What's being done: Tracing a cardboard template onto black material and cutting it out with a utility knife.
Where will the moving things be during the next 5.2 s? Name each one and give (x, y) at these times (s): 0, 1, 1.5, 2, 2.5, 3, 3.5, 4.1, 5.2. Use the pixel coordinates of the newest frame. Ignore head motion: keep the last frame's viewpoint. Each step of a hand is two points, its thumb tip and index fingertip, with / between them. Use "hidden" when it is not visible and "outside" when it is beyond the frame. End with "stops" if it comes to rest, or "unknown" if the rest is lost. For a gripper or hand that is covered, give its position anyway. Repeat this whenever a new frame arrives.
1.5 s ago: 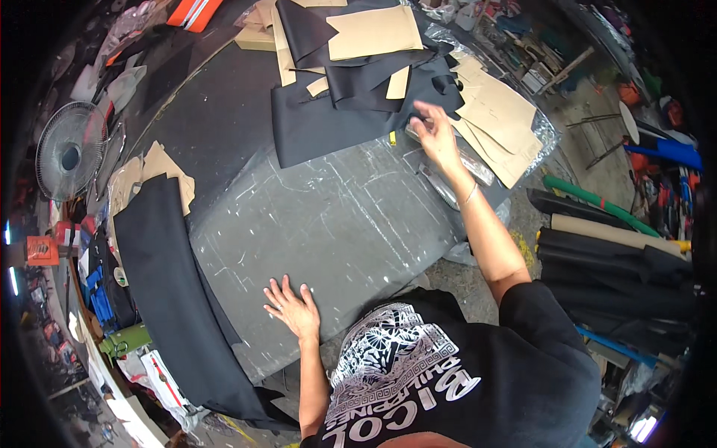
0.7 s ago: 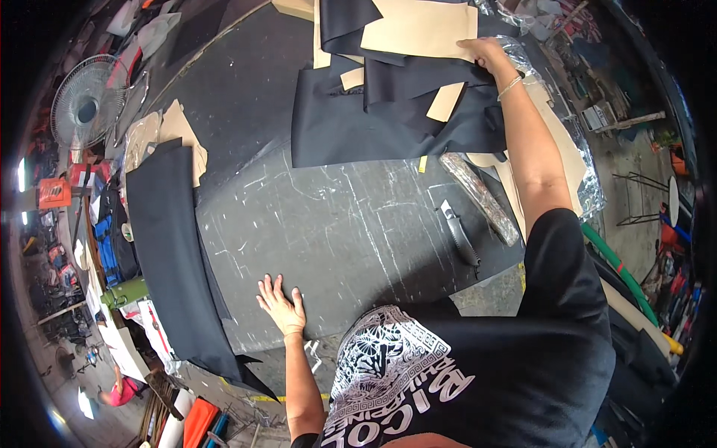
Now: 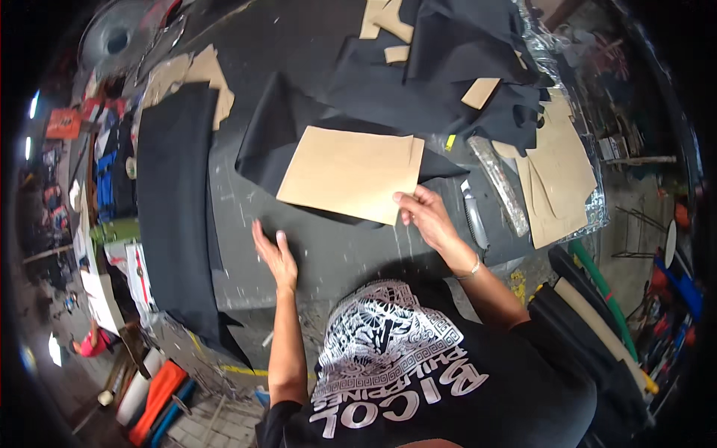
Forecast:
tan cardboard template: (353, 174) (332, 222) (375, 218) (442, 249) (279, 244) (298, 233) (251, 229) (290, 222) (347, 264)
black material piece: (297, 140) (223, 194) (244, 238) (296, 245) (313, 237) (311, 239) (327, 281) stops
left hand: (287, 232)/(265, 221) (143, 219)/(153, 203) (320, 245)/(311, 224) (299, 242)/(286, 224) (318, 247)/(322, 227) (274, 254)/(252, 219) (256, 255)/(239, 236) (263, 237)/(270, 230) (279, 289)/(277, 270)
right hand: (401, 196)/(397, 194) (384, 247)/(386, 246) (417, 251)/(418, 245) (474, 266)/(482, 257) (293, 285)/(284, 280) (321, 261)/(316, 249) (292, 241)/(291, 213) (329, 241)/(350, 220) (462, 219)/(475, 209)

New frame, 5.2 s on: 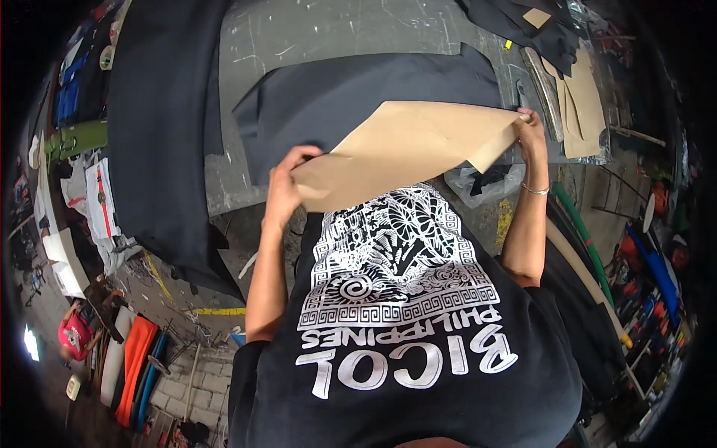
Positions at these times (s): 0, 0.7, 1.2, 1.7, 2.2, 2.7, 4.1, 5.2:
tan cardboard template: (406, 143) (394, 123) (401, 108) (385, 111) stops
wrapped metal weight bar: (543, 90) (543, 90) (543, 90) (543, 90) (550, 93) (388, 108) (385, 93) (385, 93)
utility knife: (523, 99) (523, 99) (523, 99) (523, 99) (523, 99) (523, 99) (537, 109) (496, 101)
left hand: (317, 177)/(317, 150) (320, 148)/(323, 119) (375, 144)/(370, 114) (322, 146)/(293, 120) (323, 144)/(286, 121) (327, 147)/(289, 122) (321, 140)/(285, 118) (292, 141)/(268, 130)
right hand: (512, 114)/(519, 109) (503, 104)/(509, 99) (532, 111)/(543, 109) (528, 110)/(538, 112) (553, 116)/(566, 112) (438, 119)/(439, 94) (537, 112)/(548, 107) (502, 93)/(494, 96)

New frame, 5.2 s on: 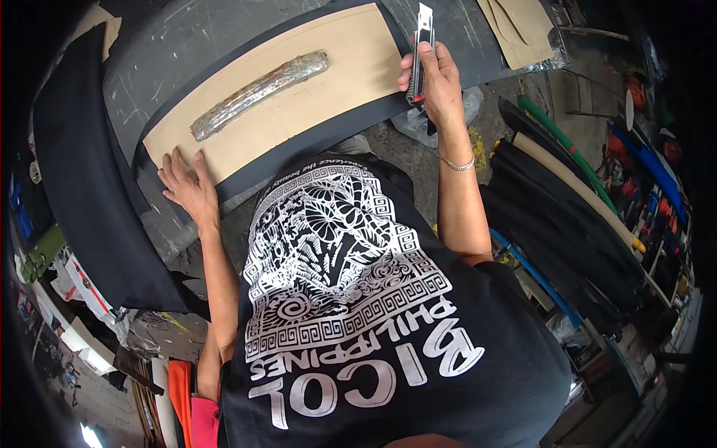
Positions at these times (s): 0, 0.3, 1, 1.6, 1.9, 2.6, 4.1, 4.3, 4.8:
utility knife: (420, 56) (415, 59) (368, 25) (364, 24) (363, 26) (365, 31) (388, 74) (374, 82) (392, 154)
left hand: (203, 155)/(178, 150) (232, 139)/(210, 123) (367, 33)/(359, 3) (363, 35)/(345, 1) (363, 35)/(344, 1) (357, 37)/(350, 9) (371, 64)/outside (339, 41)/outside (332, 71)/outside
right hand: (426, 45)/(417, 50) (420, 48)/(414, 51) (380, 35)/(380, 11) (375, 31)/(372, 9) (373, 31)/(371, 10) (372, 37)/(372, 15) (397, 91)/(393, 64) (382, 98)/(376, 70) (405, 167)/(397, 142)

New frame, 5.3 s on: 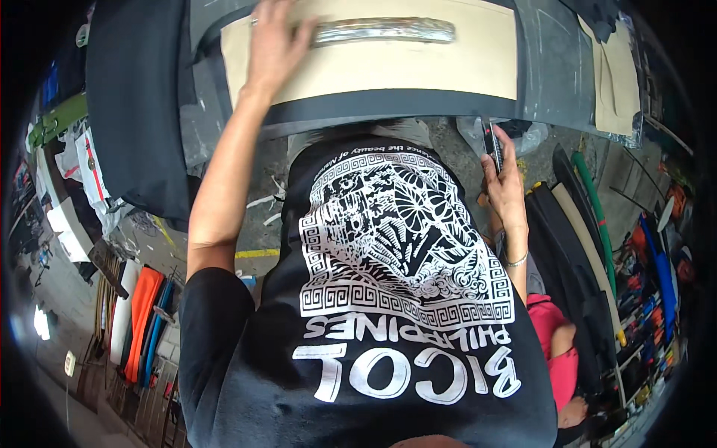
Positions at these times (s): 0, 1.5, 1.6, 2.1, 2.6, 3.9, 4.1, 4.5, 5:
utility knife: (492, 146) (342, 21) (343, 21) (343, 18) (347, 28) (352, 74) (343, 87) (463, 192) (441, 153)
left hand: (321, 21)/outside (322, 4)/outside unknown
right hand: (490, 157)/(500, 129) (356, 24)/outside (359, 25)/outside (361, 30)/(350, 4) (365, 41)/(353, 17) (374, 99)/(356, 62) (366, 104)/(348, 78) (454, 187)/(456, 175) (440, 161)/(440, 147)

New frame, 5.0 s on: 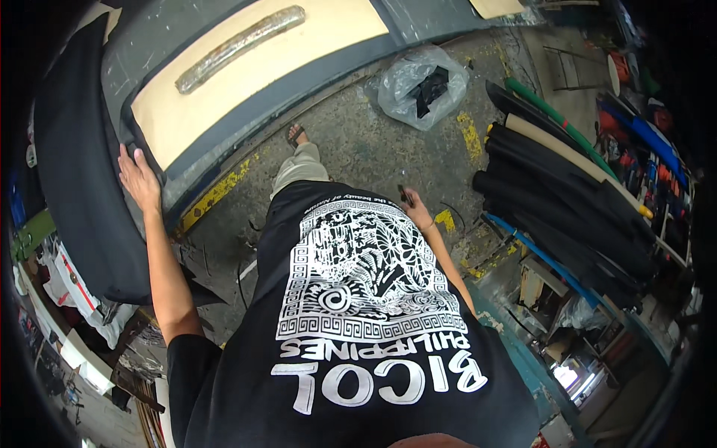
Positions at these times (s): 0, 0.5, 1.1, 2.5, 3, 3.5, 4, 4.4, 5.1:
utility knife: (406, 196) (370, 166) (281, 65) (233, 2) (238, 17) (273, 48) (327, 114) (322, 93) (359, 138)
left hand: (140, 156)/(125, 150) (128, 130)/(116, 121) (182, 38)/(181, 26) (220, 5)/outside unknown
right hand: (405, 205)/(406, 190) (367, 181)/(365, 150) (296, 78)/(285, 49) outside (251, 14)/(232, 3) (291, 54)/(269, 32) (348, 125)/(325, 94) (347, 107)/(323, 79) (380, 152)/(358, 121)

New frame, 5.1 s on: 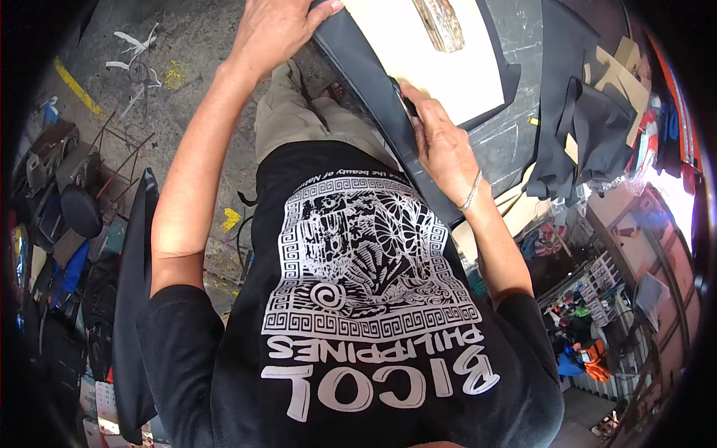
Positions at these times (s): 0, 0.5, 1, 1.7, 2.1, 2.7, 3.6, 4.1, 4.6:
utility knife: (407, 104) (418, 134) (420, 147) (427, 141) (428, 18) outside hidden hidden hidden
black offcut strip: hidden hidden (337, 70) (206, 52) (222, 25) (235, 12) outside outside (179, 8)
left hand: (342, 5)/outside outside (299, 6)/outside (197, 11)/(193, 16) outside unknown
right hand: (424, 122)/(411, 88) (434, 153)/(421, 120) (437, 170)/(427, 143) (435, 154)/(434, 125) (437, 41)/(434, 4) outside outside outside outside

